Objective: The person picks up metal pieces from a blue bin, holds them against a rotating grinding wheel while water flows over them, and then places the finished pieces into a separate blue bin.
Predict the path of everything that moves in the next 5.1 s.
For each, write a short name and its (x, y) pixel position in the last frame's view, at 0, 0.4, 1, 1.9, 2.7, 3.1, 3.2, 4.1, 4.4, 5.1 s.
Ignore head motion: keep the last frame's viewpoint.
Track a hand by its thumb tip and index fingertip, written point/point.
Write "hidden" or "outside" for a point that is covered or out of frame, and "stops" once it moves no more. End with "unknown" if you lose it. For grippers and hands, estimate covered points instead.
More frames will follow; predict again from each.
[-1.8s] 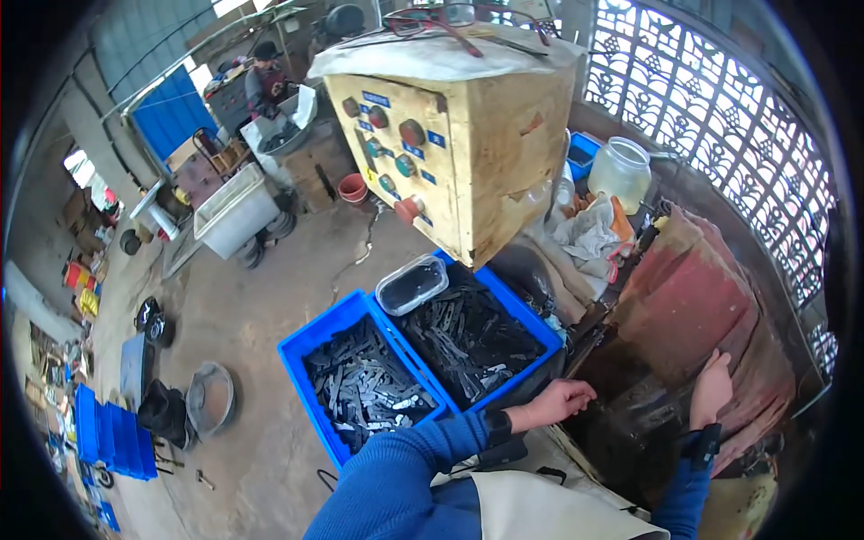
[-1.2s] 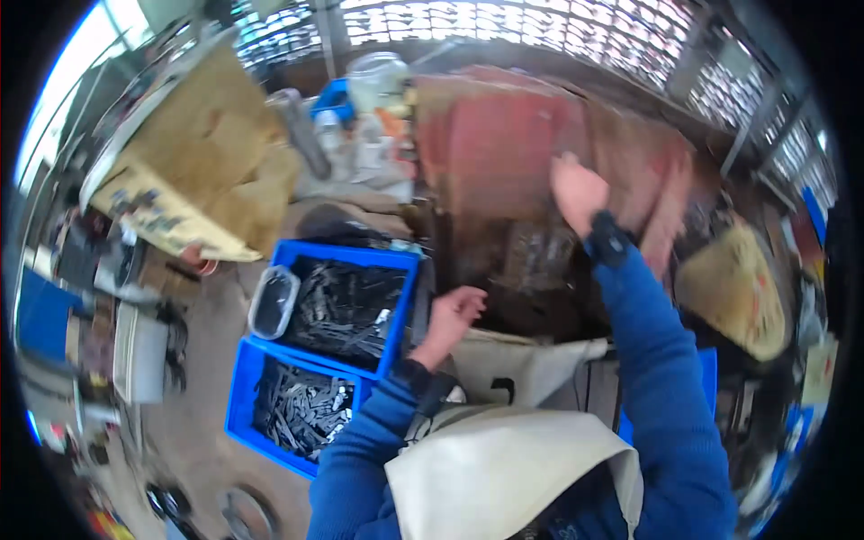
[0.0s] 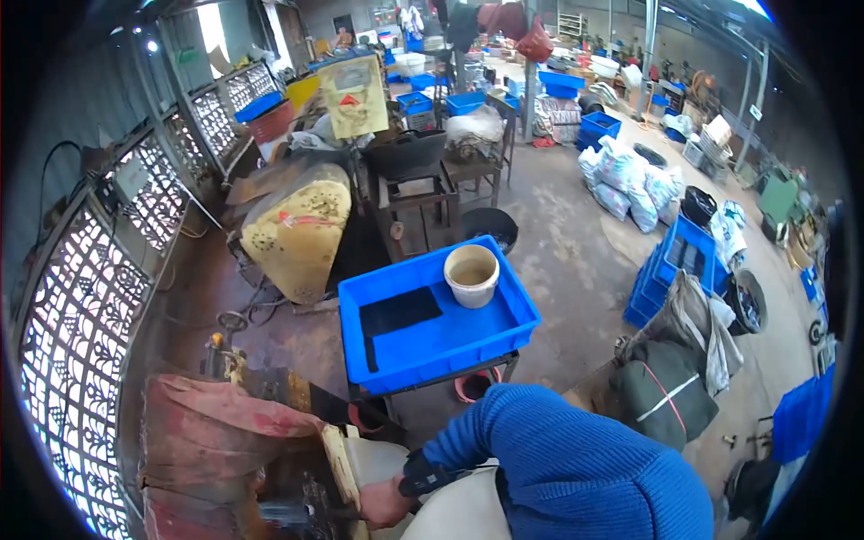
dark flat metal strip: hidden hidden hidden (314, 517) (294, 497) (301, 513) (307, 532) (358, 506) (385, 517) (389, 525)
dark flat metal strip: hidden hidden hidden hidden hidden outside outside (301, 531) (311, 518) (312, 517)
left hand: outside outside outside outside outside outside outside outside (317, 539)/(315, 534) outside/(318, 535)
right hand: (386, 524)/(384, 517) (386, 525)/(378, 515) (298, 532)/(298, 535) (291, 499)/(315, 523) (307, 502)/(311, 502) (310, 521)/(313, 521) outside/(315, 539) (364, 517)/(352, 507) (392, 524)/(375, 518) (399, 522)/(382, 522)

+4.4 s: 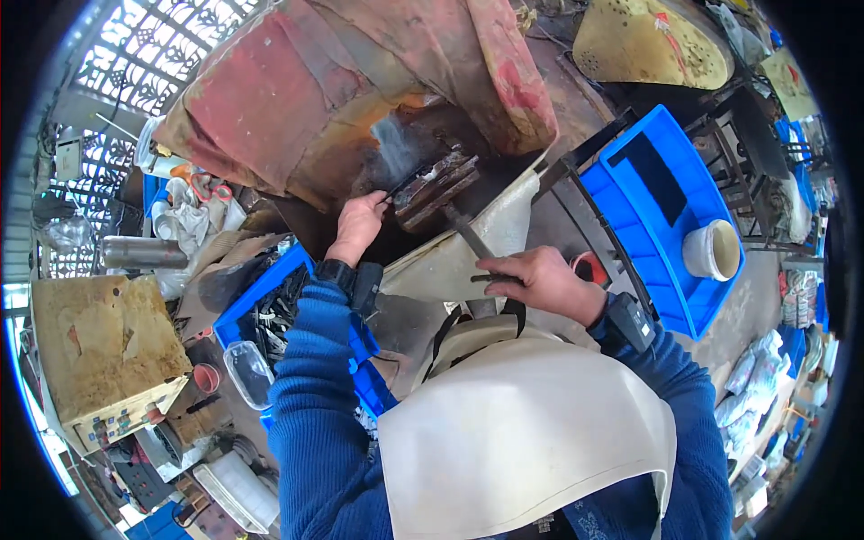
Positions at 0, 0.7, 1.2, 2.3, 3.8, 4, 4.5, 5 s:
pivoting metal clamp with lever handle: (437, 192) (436, 191) (437, 191) (399, 136) (396, 149) stops
dark flat metal strip: (497, 278) (485, 287) (490, 291) (345, 29) (470, 129) (450, 151) (451, 149) (464, 151)
left hand: (381, 204)/(384, 198) (380, 207)/(386, 201) (376, 208)/(386, 201) (346, 427)/(343, 421) (325, 329)/(325, 332) (344, 199)/(339, 197) (293, 278)/(279, 272) (318, 271)/(314, 250)
right hand: (492, 291)/(485, 266) (496, 297)/(486, 277) (505, 296)/(489, 276) (343, 45)/(346, 33) (486, 171)/(468, 162) (451, 159)/(458, 160) (455, 164)/(458, 160) (468, 165)/(469, 163)

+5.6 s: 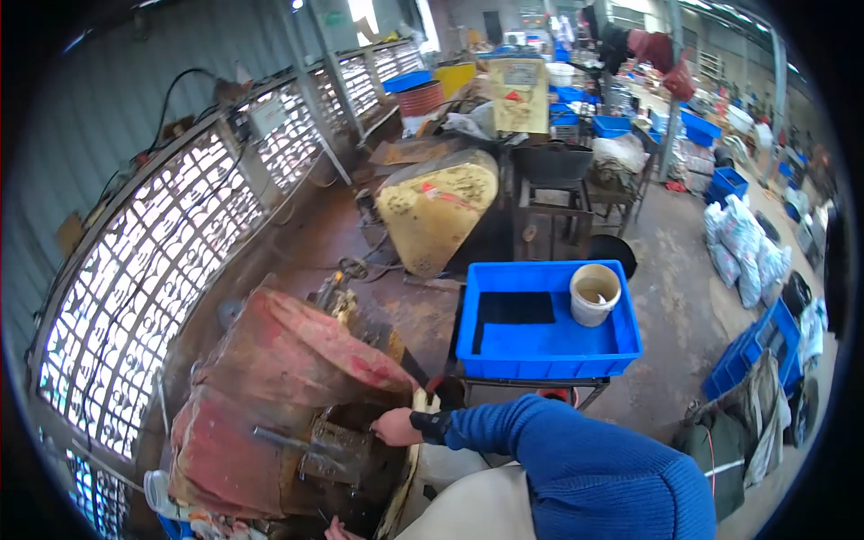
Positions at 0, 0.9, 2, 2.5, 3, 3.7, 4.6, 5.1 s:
dark flat metal strip: (370, 431) (376, 435) hidden hidden (199, 452) (255, 430) stops
left hand: (345, 530)/(335, 516) (354, 534)/(347, 522) (350, 528)/(345, 518) (350, 525)/(344, 515) (358, 525)/(352, 516) stops
right hand: (380, 434)/(383, 431) (383, 436)/(390, 433) (261, 408)/(259, 404) (252, 413)/(279, 428) (217, 432)/(153, 418) (263, 431)/(267, 421) stops

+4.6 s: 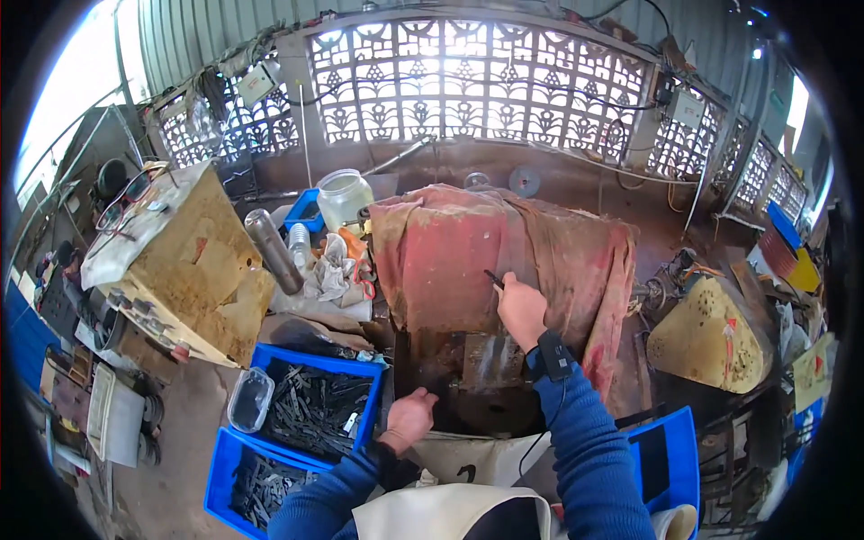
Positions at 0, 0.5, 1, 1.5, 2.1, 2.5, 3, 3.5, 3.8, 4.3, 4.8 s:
pivoting metal clamp with lever handle: (491, 359) (492, 362) (491, 360) (492, 361) (493, 362) (493, 364) (490, 364) (497, 403) (513, 417) stops
dark flat metal strip: (494, 279) (495, 276) (493, 278) (493, 277) (494, 276) (494, 276) (498, 273) (514, 415) (505, 481) (524, 442) (521, 385)
dark flat metal strip: hidden hidden hidden hidden hidden hidden hidden hidden (485, 389) (480, 384) (524, 382)
dark flat metal strip: hidden hidden hidden hidden hidden hidden (441, 384) (448, 345) (453, 354) (461, 370) (469, 388)
left hand: (428, 409)/(435, 402) (430, 406)/(436, 400) (430, 406)/(435, 400) (430, 406)/(435, 399) (430, 406)/(435, 400) (430, 407)/(435, 402) (432, 406)/(437, 402) (433, 373)/(446, 361) (450, 390)/(457, 386) (451, 394)/(447, 395) (481, 414)/(481, 410)

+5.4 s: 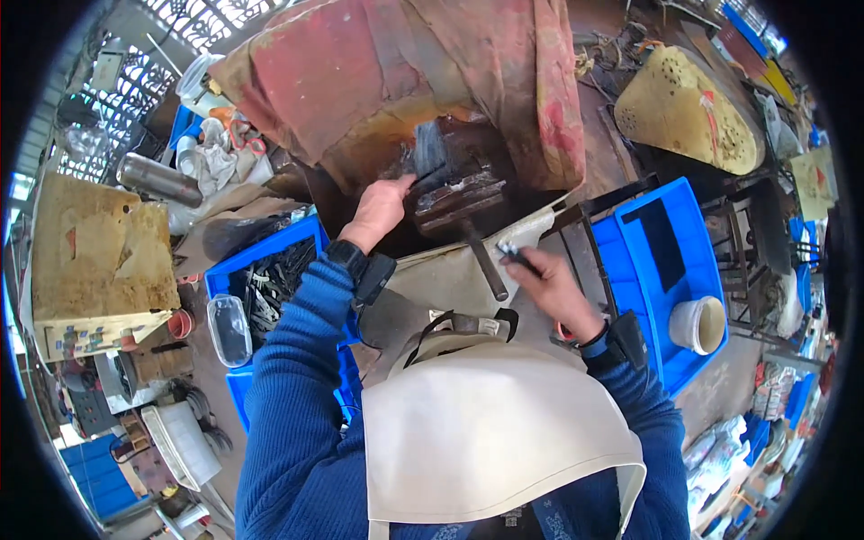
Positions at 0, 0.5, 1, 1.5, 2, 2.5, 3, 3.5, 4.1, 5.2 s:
pivoting metal clamp with lever handle: (459, 202) (463, 201) (407, 180) (426, 156) (424, 152) (424, 152) (424, 152) (424, 151) (419, 160) (414, 158)
dark flat metal strip: (520, 261) (495, 302) (484, 175) (419, 32) (457, 114) (473, 151) (492, 145) (439, 103) (368, 57) (361, 58)
dark flat metal strip: (428, 174) (448, 181) hidden hidden hidden hidden hidden hidden hidden hidden
dark flat metal strip: hidden hidden hidden hidden hidden hidden hidden (293, 208) (372, 197) (363, 203)
left hand: (397, 194)/(414, 173) (413, 200)/(430, 186) (292, 230)/(290, 214) (283, 345)/(283, 339) (301, 314)/(294, 323) (303, 320)/(298, 320) (279, 319)/(278, 322) (301, 231)/(286, 212) (359, 231)/(373, 215) (355, 230)/(362, 224)
right hand: (511, 267)/(510, 259) (494, 314)/(486, 289) (463, 182)/(463, 161) (407, 48)/(411, 44) (454, 94)/(448, 122) (496, 122)/(455, 158) (492, 140)/(483, 155) (403, 64)/(400, 63) (381, 68)/(393, 67) (385, 68)/(392, 66)

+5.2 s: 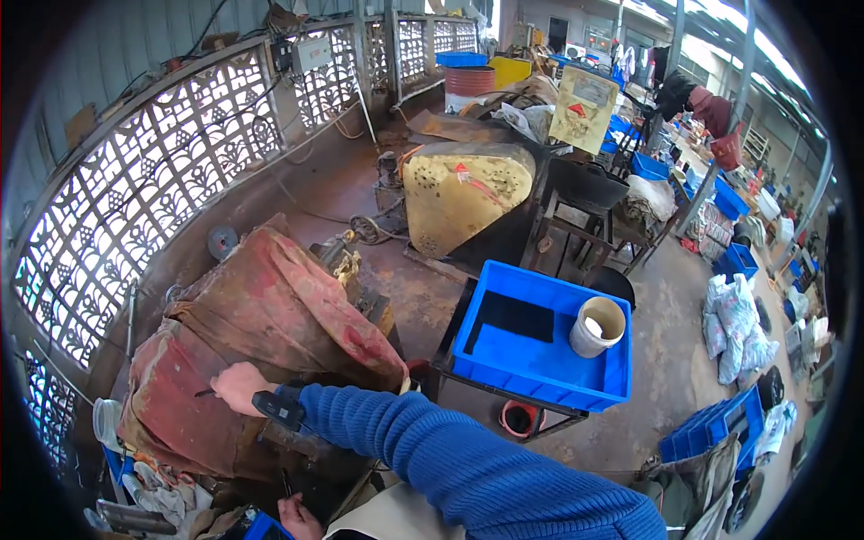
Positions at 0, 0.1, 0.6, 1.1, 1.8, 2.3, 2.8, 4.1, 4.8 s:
pivoting metal clamp with lever handle: (290, 439) (298, 444) (288, 435) (285, 434) (285, 433) (286, 433) (286, 432) (295, 435) (340, 446)
dark flat metal strip: (205, 393) (206, 394) (216, 392) (217, 389) (218, 391) (217, 391) (218, 390) (227, 387) (396, 504)
dark flat metal strip: (286, 483) (288, 485) (295, 484) (295, 481) (297, 482) (297, 482) (297, 483) (299, 483) (294, 461)
left hand: (296, 505)/(297, 498) (297, 508)/(298, 500) (308, 505)/(306, 495) (308, 503)/(307, 495) (310, 502)/(308, 495) (308, 502)/(307, 496) (309, 502)/(308, 496) (310, 500)/(309, 496) (303, 477)/(301, 473)
right hand: (225, 392)/(227, 387) (224, 396)/(226, 391) (226, 397)/(232, 391) (226, 393)/(233, 388) (226, 393)/(233, 387) (227, 392)/(231, 387) (226, 393)/(232, 387) (223, 387)/(232, 377) (409, 497)/(392, 497)

